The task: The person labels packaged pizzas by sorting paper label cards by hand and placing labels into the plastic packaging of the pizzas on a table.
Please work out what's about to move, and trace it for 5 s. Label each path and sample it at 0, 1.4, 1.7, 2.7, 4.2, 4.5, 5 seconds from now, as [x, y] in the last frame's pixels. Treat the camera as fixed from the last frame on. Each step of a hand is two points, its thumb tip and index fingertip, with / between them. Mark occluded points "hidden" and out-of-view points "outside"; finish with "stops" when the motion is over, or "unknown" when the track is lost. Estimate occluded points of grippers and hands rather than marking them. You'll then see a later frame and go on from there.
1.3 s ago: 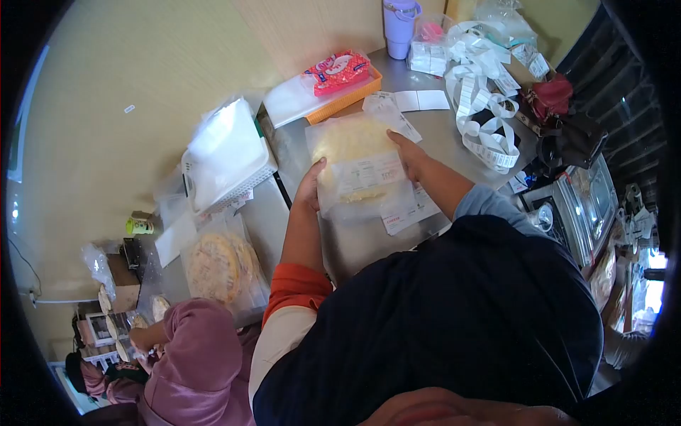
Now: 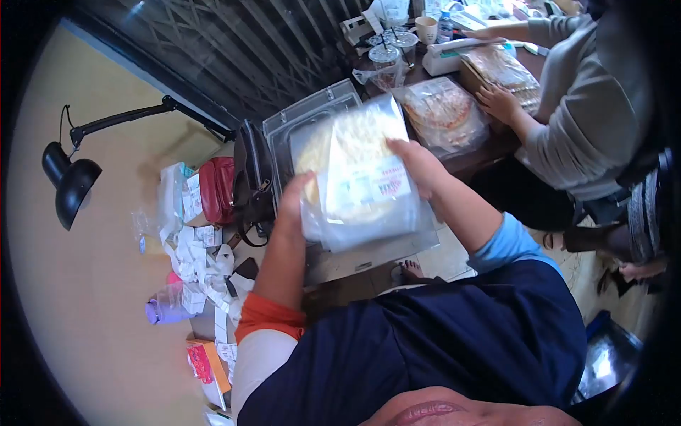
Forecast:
stack of bagged pizzas: [356, 174] [313, 145] stops
stack of white label cards: [286, 371] [286, 371] [282, 366] [297, 377] [270, 345] [251, 321] [257, 376]
left hand: [308, 176]/[324, 172] [290, 380]/[262, 381] [288, 378]/[271, 380] [259, 389]/[260, 387] [268, 357]/[267, 349] [243, 365]/[244, 361] [230, 402]/[226, 390]
right hand: [386, 143]/[379, 151] [296, 302]/[281, 291] [287, 357]/[265, 350] [295, 372]/[290, 370] [254, 363]/[254, 363] [238, 337]/[233, 337] [239, 390]/[244, 391]

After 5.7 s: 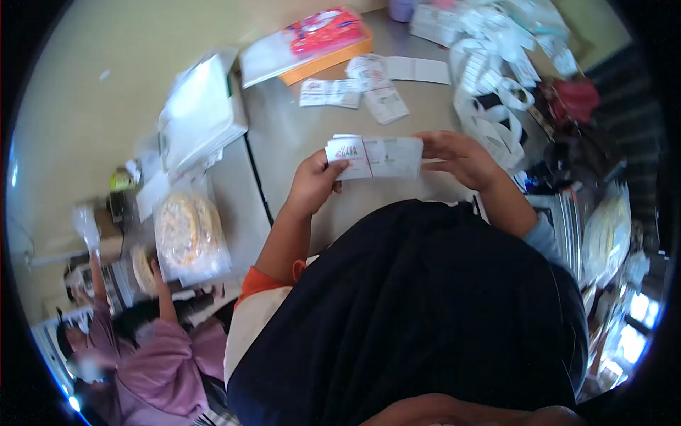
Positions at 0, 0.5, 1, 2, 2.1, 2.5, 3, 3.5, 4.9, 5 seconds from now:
stack of white label cards: [375, 157] [292, 115] [296, 107] stops
red rubber band: [367, 157] [329, 131] [294, 110] [294, 110] [294, 110] [294, 110] [294, 110] [294, 110] hidden hidden
stack of pepperoni label cards: hidden hidden hidden [431, 44] [428, 48] [416, 117] [402, 175] [441, 136] [435, 131] [436, 134]
red rubber band: hidden hidden hidden [427, 57] [423, 61] [409, 123] [357, 132] [307, 144] [328, 114] [328, 114]
pizza in clear bag: hidden hidden hidden hidden hidden [183, 228] [183, 228] [183, 228] [266, 182] [267, 182]
left hand: [347, 165]/[348, 162] [265, 118]/[252, 132] [368, 155]/[360, 154] [363, 147]/[359, 149] [362, 148]/[359, 150] [364, 149]/[359, 151] [378, 166]/[372, 162] [293, 156]/[283, 146] [255, 238]/[250, 211] [256, 236]/[255, 216]
right hand: [436, 140]/[420, 143] [433, 161]/[422, 166] [441, 157]/[436, 158] [446, 23]/[418, 30] [442, 28]/[414, 38] [423, 102]/[408, 114] [408, 183]/[396, 184] [442, 143]/[440, 136] [444, 134]/[436, 128] [446, 137]/[438, 132]

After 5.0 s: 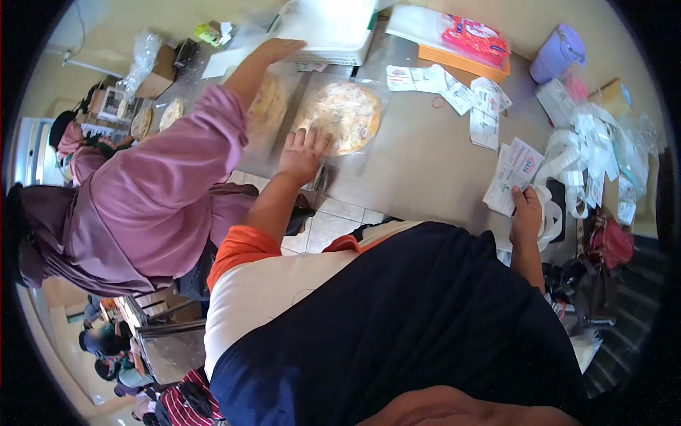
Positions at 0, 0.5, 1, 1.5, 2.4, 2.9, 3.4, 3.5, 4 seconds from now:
pizza in clear bag: [342, 118] [388, 129] [392, 144] [404, 154] [404, 154] hidden hidden hidden hidden
pizza in clear bag: [264, 104] [264, 104] [264, 104] [264, 104] [402, 143] [396, 142] [390, 145] [389, 143] [392, 147]
white label card: hidden [489, 186] [420, 156] [406, 156] hidden hidden hidden hidden hidden
white label card: hidden hidden hidden hidden hidden [455, 224] [397, 149] stops
left hand: [313, 152]/[324, 135] [386, 119]/[384, 114] [428, 193]/[426, 185] [223, 152]/[214, 133] [377, 137]/[385, 123] [399, 182]/[401, 171] [411, 210]/[411, 193] [377, 191]/[369, 170] [225, 134]/[225, 120]
right hand: [517, 188]/[513, 180] [500, 197]/[498, 201] [433, 175]/[429, 178] [497, 182]/[515, 171] [518, 185]/[523, 184] [474, 215]/[473, 215] [421, 163]/[416, 159] [425, 173]/[419, 170] [501, 187]/[523, 175]

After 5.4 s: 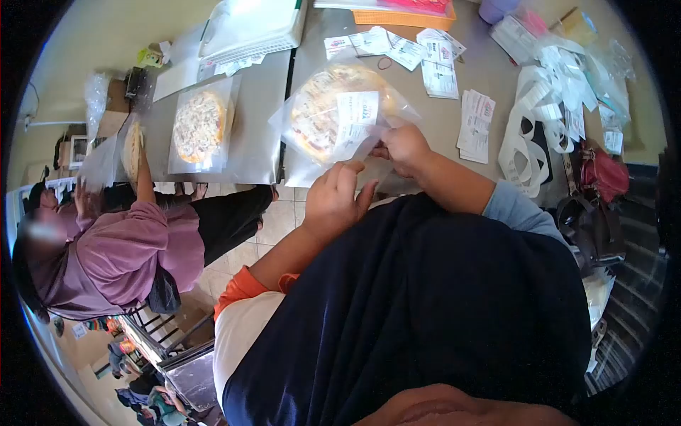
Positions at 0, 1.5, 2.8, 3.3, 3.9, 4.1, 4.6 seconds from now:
pizza in clear bag: [199, 127] [322, 118] [344, 113] hidden hidden hidden hidden
pizza in clear bag: hidden [187, 134] [200, 121] [352, 103] [349, 106] [347, 105] [342, 110]
white label card: hidden [360, 132] [341, 113] hidden hidden hidden hidden
white label card: hidden hidden hidden hidden [480, 137] [440, 170] [360, 123]
left hand: [365, 178]/[354, 164] [364, 180]/[361, 175] [138, 95]/[142, 85] [370, 131]/[368, 107] [360, 155]/[356, 149] [359, 147]/[356, 147] [372, 172]/[368, 170]
right hand: [371, 126]/[365, 127] [378, 128]/[375, 127] [471, 135]/[495, 127] [472, 137]/[497, 125] [474, 154]/[465, 135] [446, 186]/[434, 168] [373, 124]/[366, 124]

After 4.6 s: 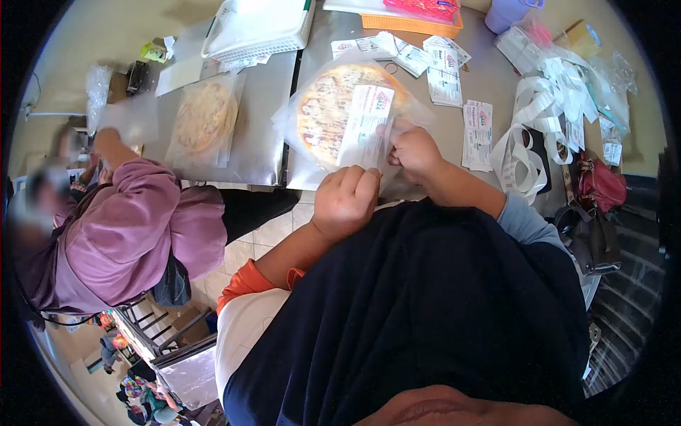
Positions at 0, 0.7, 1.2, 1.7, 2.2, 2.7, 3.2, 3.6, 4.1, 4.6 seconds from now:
pizza in clear bag: [204, 117] [204, 117] [202, 119] [291, 104] [363, 106] [361, 105] [355, 106] stops
white label card: [366, 128] [357, 120] [353, 107] [353, 107] hidden hidden hidden hidden hidden hidden
white label card: hidden hidden hidden hidden hidden [479, 139] [407, 178] [355, 115] [356, 108] [356, 108]
left hand: [378, 178]/[374, 176] [236, 160]/[225, 158] [168, 134]/[171, 124] [188, 66]/[196, 48] [385, 158]/[385, 134] [374, 162]/[369, 140] [369, 167]/[365, 171] [371, 189]/[370, 180] [202, 172]/[191, 158] [192, 160]/[189, 147]
right hand: [379, 130]/[372, 129] [371, 135]/[370, 141] [427, 166]/[421, 171] [474, 146]/[496, 137] [475, 146]/[498, 136] [489, 139]/[500, 134] [419, 168]/[414, 175] [373, 129]/[363, 129] [462, 149]/[467, 139] [472, 146]/[492, 139]

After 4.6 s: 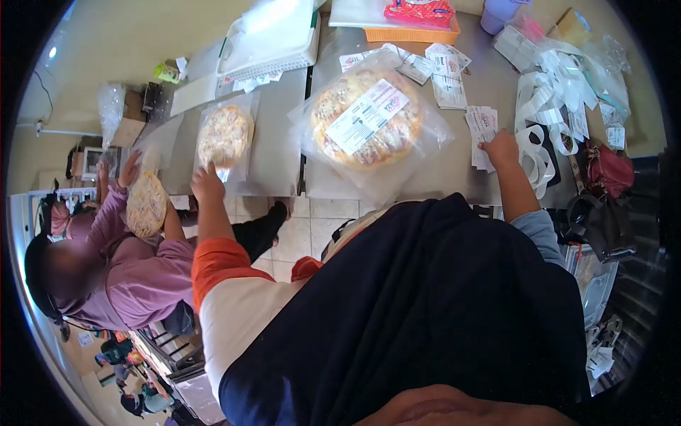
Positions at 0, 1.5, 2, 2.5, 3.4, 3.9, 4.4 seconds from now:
pizza in clear bag: [225, 136] [369, 104] [361, 113] [365, 118] stops
pizza in clear bag: [146, 204] [146, 204] [146, 204] [146, 204] [237, 135] [238, 148] [369, 110]
white label card: hidden [422, 187] [376, 118] stops
left hand: [211, 174]/[208, 162] [405, 132]/[401, 121] [342, 178]/[342, 169] [274, 157]/[260, 156] [218, 166]/[211, 157] [169, 128]/[168, 125] [302, 60]/[303, 57]
right hand: [481, 145]/[499, 137] [436, 181]/[437, 189] [390, 129]/[385, 141] [488, 133]/[494, 135] [488, 139]/[498, 137] [494, 135]/[500, 137] [498, 138]/[502, 135]

